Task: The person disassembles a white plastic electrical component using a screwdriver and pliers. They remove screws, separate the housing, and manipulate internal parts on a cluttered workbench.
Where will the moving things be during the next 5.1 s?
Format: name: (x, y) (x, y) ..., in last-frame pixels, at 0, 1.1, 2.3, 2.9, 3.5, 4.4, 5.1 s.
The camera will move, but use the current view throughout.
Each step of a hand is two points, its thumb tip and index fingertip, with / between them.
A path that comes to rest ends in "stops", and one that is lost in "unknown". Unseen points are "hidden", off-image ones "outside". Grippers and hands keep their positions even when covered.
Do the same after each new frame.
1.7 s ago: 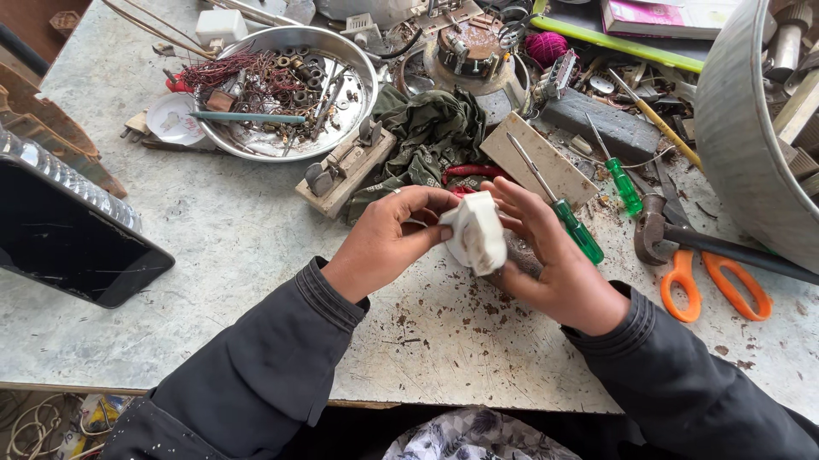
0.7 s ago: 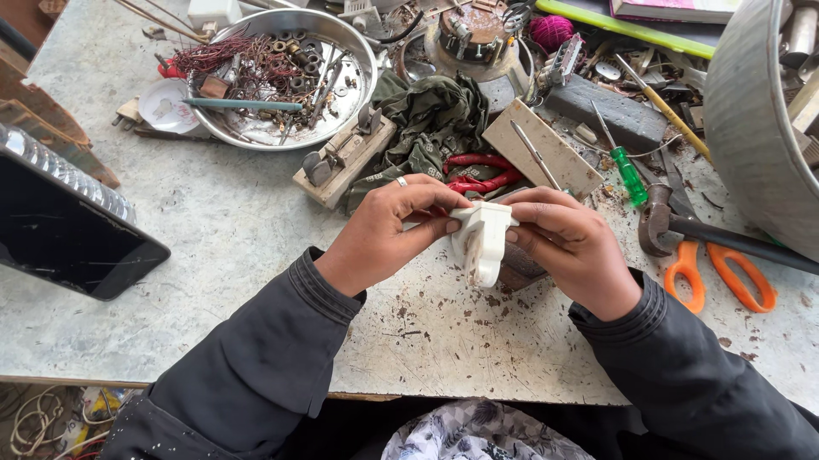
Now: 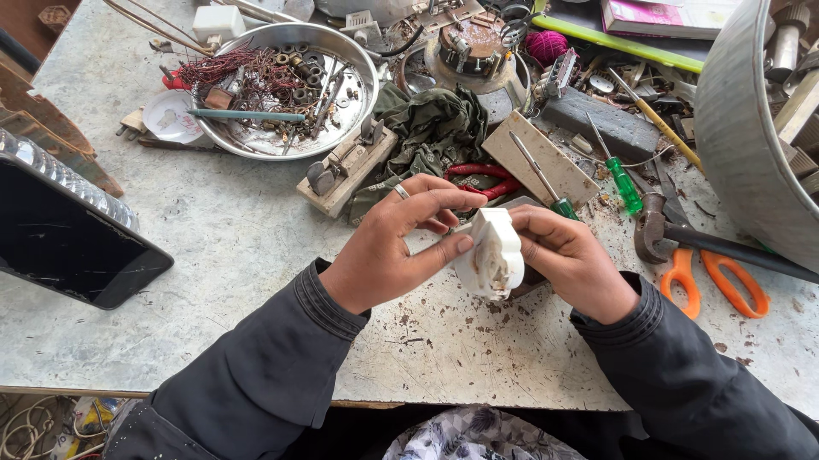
white plastic electrical component: (493, 252) (484, 249) (476, 237) (465, 224) (471, 225) (481, 223) (476, 228)
left hand: (468, 247)/(481, 204) (489, 316)/(507, 232) (485, 304)/(495, 185) (470, 257)/(455, 168) (456, 227)/(451, 182) (462, 234)/(463, 185) (489, 276)/(475, 196)
right hand: (510, 243)/(494, 235) (512, 241)/(493, 234) (511, 239)/(497, 199) (498, 272)/(493, 205) (499, 264)/(496, 220) (503, 257)/(503, 209) (494, 266)/(498, 196)

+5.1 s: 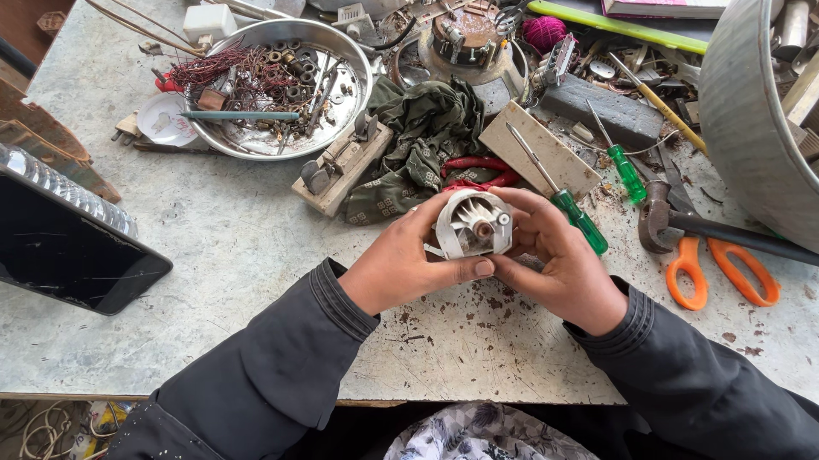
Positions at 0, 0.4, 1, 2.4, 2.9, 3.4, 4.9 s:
white plastic electrical component: (473, 226) (472, 236) (470, 227) (486, 247) (478, 262) (475, 241) (484, 216)
left hand: (488, 275)/(472, 193) (471, 280)/(477, 203) (462, 246)/(467, 203) (464, 239)/(461, 193) (475, 300)/(496, 213) (466, 269)/(489, 211) (473, 257)/(465, 201)
right hand: (493, 264)/(496, 192) (491, 276)/(483, 199) (503, 245)/(496, 188) (516, 229)/(506, 218) (507, 240)/(493, 233) (519, 261)/(509, 221) (528, 239)/(515, 185)

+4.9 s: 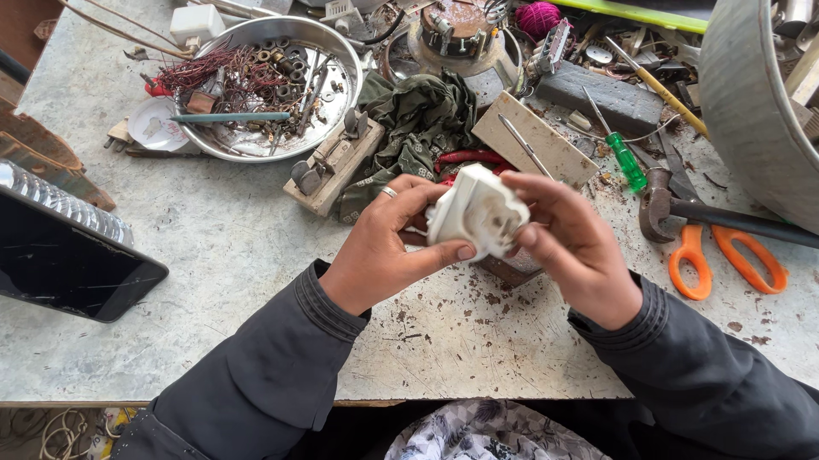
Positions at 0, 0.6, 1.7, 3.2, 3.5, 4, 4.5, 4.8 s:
white plastic electrical component: (477, 213) (498, 201) (477, 253) (461, 229) (459, 206) (478, 206) (482, 207) (485, 217)
left hand: (467, 256)/(457, 199) (473, 269)/(465, 175) (487, 310)/(486, 201) (410, 185)/(481, 205) (413, 188)/(455, 183) (492, 271)/(487, 206) (454, 217)/(445, 170) (450, 215)/(446, 192)
right hand: (523, 236)/(508, 180) (553, 192)/(533, 156) (522, 232)/(498, 191) (498, 289)/(478, 196) (504, 240)/(484, 186) (488, 267)/(496, 181) (525, 248)/(496, 193) (526, 245)/(507, 205)

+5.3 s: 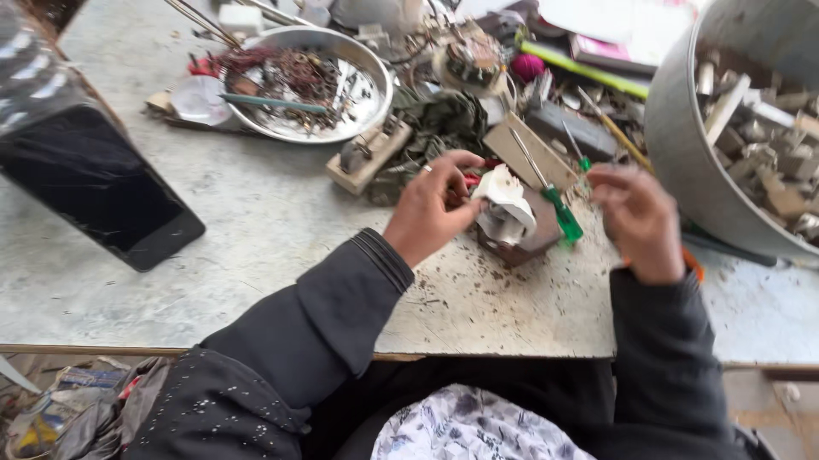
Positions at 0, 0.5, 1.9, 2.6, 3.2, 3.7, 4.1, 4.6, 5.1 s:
white plastic electrical component: (503, 206) (522, 218) (567, 206) (543, 214) (556, 211) (563, 209) (556, 213) (550, 221) (561, 212)
red-handled pliers: (473, 178) (473, 178) (489, 129) (459, 187) (461, 175) (472, 194) (468, 203) (455, 213) (452, 205)
left hand: (480, 206)/(480, 180) (466, 210)/(486, 165) (472, 116)/(479, 97) (431, 170)/(435, 157) (426, 167)/(435, 146) (436, 190)/(440, 168) (440, 198)/(436, 174) (441, 214)/(419, 203) (447, 207)/(424, 195)
right hand: (594, 198)/(593, 169) (525, 246)/(545, 192) (560, 225)/(588, 204) (539, 245)/(566, 221) (562, 227)/(581, 216) (570, 221)/(583, 212) (570, 226)/(569, 208) (575, 236)/(586, 198) (586, 216)/(588, 193)

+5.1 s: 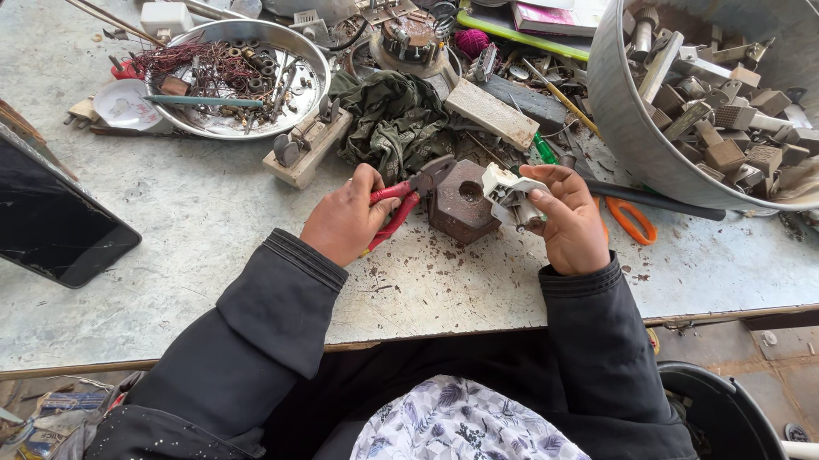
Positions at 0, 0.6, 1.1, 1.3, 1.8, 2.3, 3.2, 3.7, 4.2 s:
white plastic electrical component: (513, 193) (529, 145) (498, 118) (499, 121) (502, 122) (495, 122) (483, 135) (481, 155) (480, 160)
red-handled pliers: (406, 195) (399, 169) (397, 167) (409, 175) (419, 178) (423, 182) (411, 188) stops
left hand: (397, 199)/(373, 188) (389, 181)/(386, 165) (402, 192)/(399, 172) (410, 202)/(408, 176) (419, 211)/(418, 180) (423, 214)/(421, 182) (411, 207)/(400, 181) (398, 212)/(387, 185) (395, 211)/(385, 185)
right hand: (538, 195)/(537, 171) (578, 136)/(544, 126) (498, 139)/(515, 95) (492, 148)/(523, 105) (482, 159)/(533, 111) (473, 165)/(522, 115) (459, 190)/(507, 114) (552, 121)/(548, 78) (541, 122)/(539, 86)

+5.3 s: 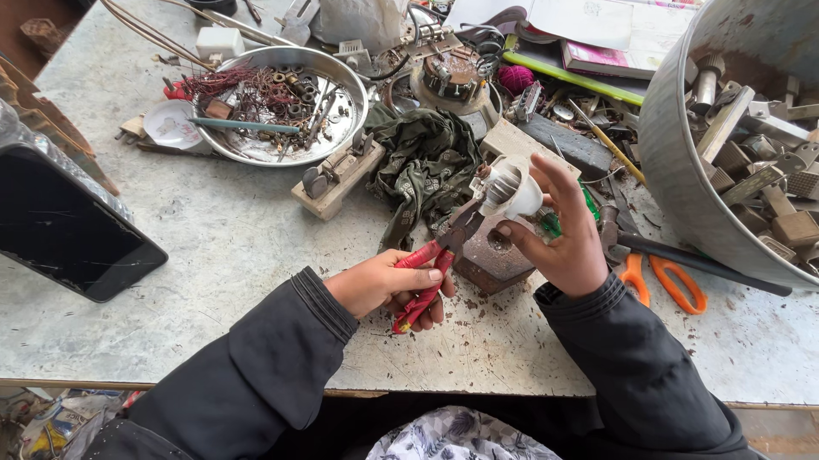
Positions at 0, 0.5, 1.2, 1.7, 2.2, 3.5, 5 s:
white plastic electrical component: (509, 190) (517, 211) (502, 185) (505, 212) (504, 214) (509, 223) (515, 229)
red-handled pliers: (438, 259) (441, 269) (424, 229) (425, 233) (425, 233) (431, 236) (435, 243)
black-handled claw hammer: (665, 253) (665, 253) (665, 253) (672, 255) (669, 272) (684, 304) (620, 306)
left hand: (436, 274)/(445, 294) (441, 279)/(444, 306) (420, 253)/(411, 235) (402, 251)/(398, 230) (401, 248)/(399, 225) (392, 236)/(409, 212) (396, 239)/(413, 214)
right hand: (499, 231)/(537, 158) (490, 249)/(518, 158) (605, 214)/(603, 187) (660, 259)/(654, 238) (660, 279)/(672, 257) (684, 328)/(693, 294) (590, 295)/(593, 264)

